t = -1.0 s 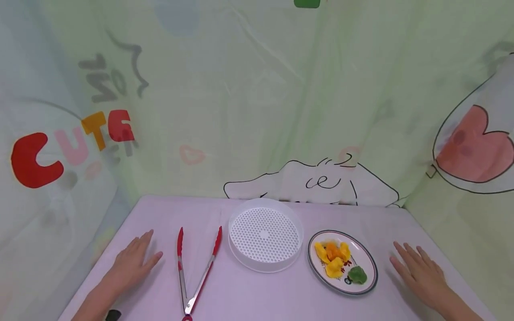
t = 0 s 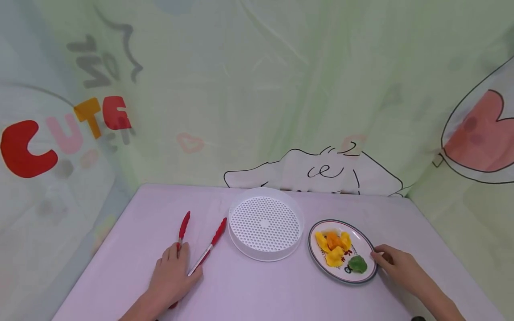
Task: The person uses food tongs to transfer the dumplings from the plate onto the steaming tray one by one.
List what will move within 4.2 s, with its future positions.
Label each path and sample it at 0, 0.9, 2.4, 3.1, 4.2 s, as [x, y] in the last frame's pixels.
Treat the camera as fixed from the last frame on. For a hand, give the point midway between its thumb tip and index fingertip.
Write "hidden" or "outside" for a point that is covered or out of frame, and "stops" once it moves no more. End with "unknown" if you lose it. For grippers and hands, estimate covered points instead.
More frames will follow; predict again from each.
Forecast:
red-tipped metal tongs: [203, 255] [196, 240] [283, 247] [297, 239] [292, 231]
left hand: [206, 256] [197, 230] [295, 236] [303, 234] [300, 228]

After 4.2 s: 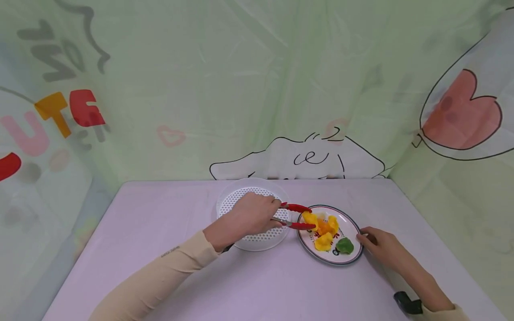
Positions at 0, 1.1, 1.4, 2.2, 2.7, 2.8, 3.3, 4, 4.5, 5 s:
red-tipped metal tongs: [282, 220] [226, 212] [225, 214] [227, 213] [250, 207] [258, 207] [290, 217] [297, 220] stops
yellow dumpling: [310, 218] [257, 208] stops
left hand: [289, 218] [236, 212] [235, 214] [235, 210] [260, 200] [267, 200] [298, 210] [303, 217] [304, 223] [304, 223]

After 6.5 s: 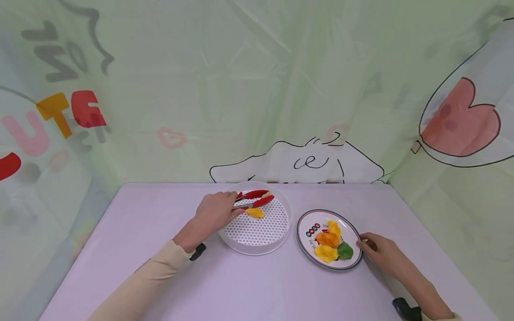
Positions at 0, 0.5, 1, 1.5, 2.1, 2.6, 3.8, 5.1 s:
red-tipped metal tongs: [243, 206] [235, 205] [235, 205] [241, 205] [273, 227] [300, 228] [308, 223] [287, 208]
yellow dumpling: [334, 228] [334, 228] [334, 228] [334, 228] [334, 228] [334, 228] [340, 227] [323, 210]
left hand: [251, 207] [243, 209] [243, 205] [250, 204] [282, 221] [307, 225] [314, 225] [292, 214]

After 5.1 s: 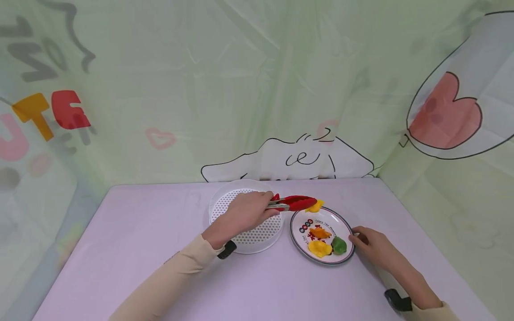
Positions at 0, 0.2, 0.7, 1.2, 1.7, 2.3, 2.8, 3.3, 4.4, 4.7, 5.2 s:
red-tipped metal tongs: [279, 205] [266, 198] [233, 200] [238, 206] [240, 209] [251, 213] [278, 224] [288, 230] [293, 229] [290, 226] [276, 219]
yellow dumpling: [316, 206] [305, 197] [269, 199] [268, 206] stops
orange dumpling: [320, 233] [320, 233] [320, 233] [320, 233] [320, 233] [320, 233] [320, 233] [320, 233] [321, 232] [322, 226] [309, 213]
left hand: [285, 211] [272, 205] [242, 206] [244, 211] [246, 212] [261, 209] [287, 215] [297, 225] [300, 232] [297, 229] [286, 219]

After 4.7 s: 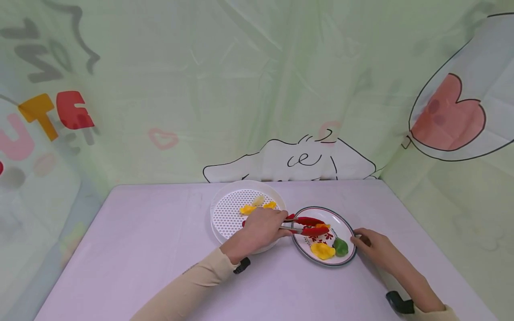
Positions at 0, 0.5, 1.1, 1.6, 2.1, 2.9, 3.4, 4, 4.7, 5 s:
red-tipped metal tongs: [291, 226] [277, 220] [250, 213] [240, 222] [239, 225] [250, 219] [284, 244] [290, 249] stops
orange dumpling: [323, 227] [310, 215] [281, 206] [271, 216] stops
left hand: [298, 230] [287, 220] [260, 215] [250, 223] [249, 225] [261, 210] [293, 233] [296, 243] stops

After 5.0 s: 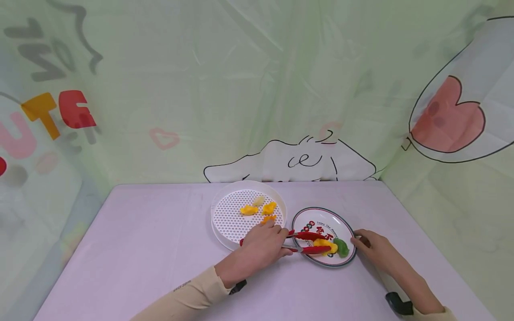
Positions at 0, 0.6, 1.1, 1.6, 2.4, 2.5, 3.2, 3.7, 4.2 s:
red-tipped metal tongs: [292, 248] [284, 239] [256, 228] [231, 227] [221, 230] [222, 229] [266, 228] [296, 244] [307, 252]
yellow dumpling: [325, 246] [323, 237] [293, 221] [268, 220] [254, 228] stops
left hand: [299, 246] [292, 238] [266, 226] [240, 226] [229, 232] [229, 231] [275, 219] [304, 234] [313, 241]

